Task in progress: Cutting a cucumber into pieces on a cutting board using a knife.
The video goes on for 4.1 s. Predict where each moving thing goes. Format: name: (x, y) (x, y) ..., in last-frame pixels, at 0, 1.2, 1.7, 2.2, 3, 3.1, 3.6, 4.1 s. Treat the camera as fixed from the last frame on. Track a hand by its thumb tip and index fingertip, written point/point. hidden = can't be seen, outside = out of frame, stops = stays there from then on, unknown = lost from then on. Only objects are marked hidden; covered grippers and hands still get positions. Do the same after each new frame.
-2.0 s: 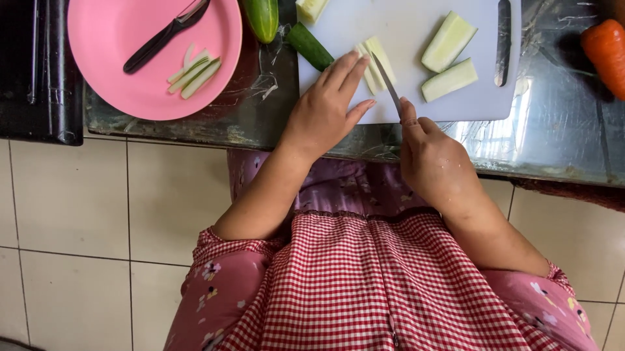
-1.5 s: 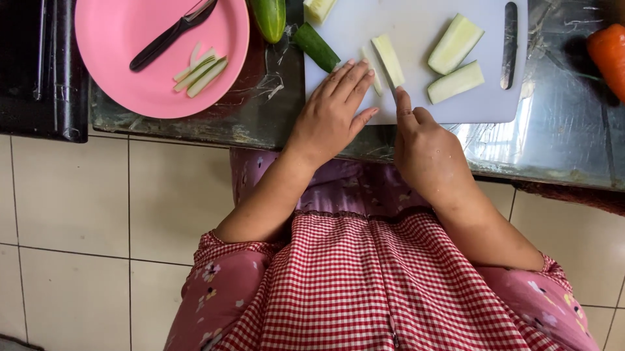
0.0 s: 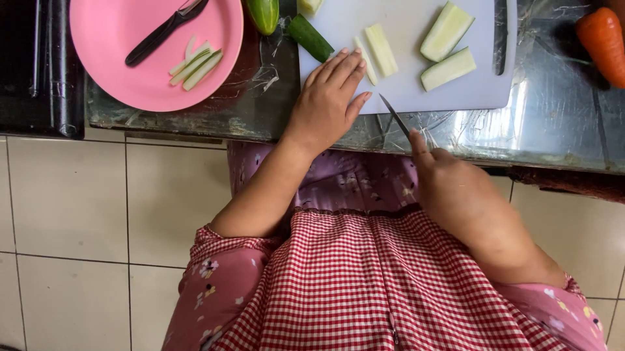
small kitchen knife: (403, 127) (424, 85) (426, 87) (420, 78) (378, 71) (378, 72) (402, 113) (376, 68)
pale cucumber strips: (377, 53) (205, 45) (179, 63) stops
dark green cucumber piece: (311, 38) (311, 38) (309, 43) (358, 59) (364, 64) stops
left hand: (366, 92)/(362, 61) (203, 40)/(186, 17) (308, 52)/(309, 26) (368, 54)/(347, 23) (370, 86)/(356, 43) stops
right hand: (426, 172)/(415, 130) (439, 125)/(434, 91) (443, 125)/(436, 93) (434, 117)/(428, 84) (401, 116)/(389, 74) (400, 117)/(388, 74) (419, 168)/(416, 117) (398, 119)/(388, 72)

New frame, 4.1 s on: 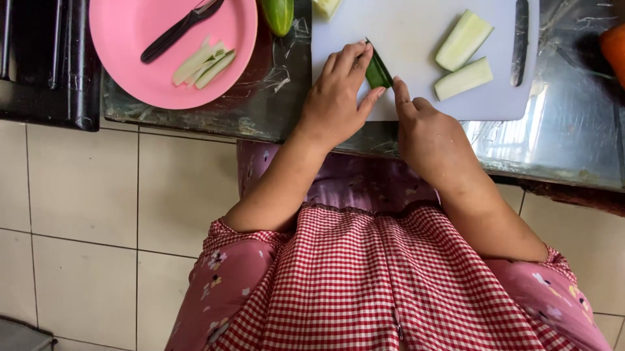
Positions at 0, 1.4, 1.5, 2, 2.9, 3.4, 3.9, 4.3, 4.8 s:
small kitchen knife: (389, 75) (384, 68) (391, 86) (388, 77) (415, 114) (385, 77) (407, 131) (385, 80) (380, 76)
right hand: (409, 126)/(400, 80) (408, 125)/(398, 74) (414, 141)/(405, 89) (405, 130)/(400, 81) (432, 162)/(426, 117) (405, 132)/(394, 79) (428, 184)/(420, 132) (400, 130)/(395, 85) (397, 130)/(391, 80)

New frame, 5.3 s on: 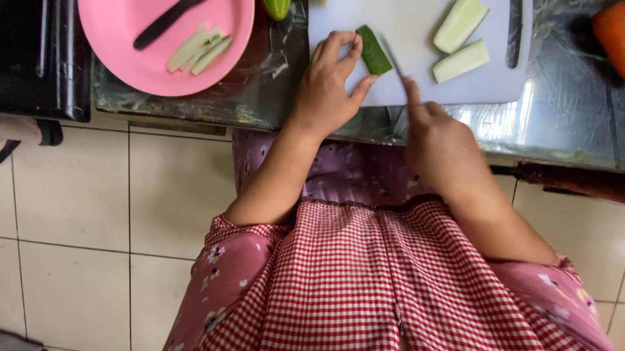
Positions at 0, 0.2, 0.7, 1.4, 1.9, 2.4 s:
small kitchen knife: (400, 73) (378, 69) (379, 74) (377, 69) (373, 69) (391, 104)
right hand: (415, 134)/(409, 82) (397, 119)/(391, 73) (403, 129)/(390, 78) (396, 123)/(390, 73) (394, 125)/(384, 73) (418, 166)/(405, 106)

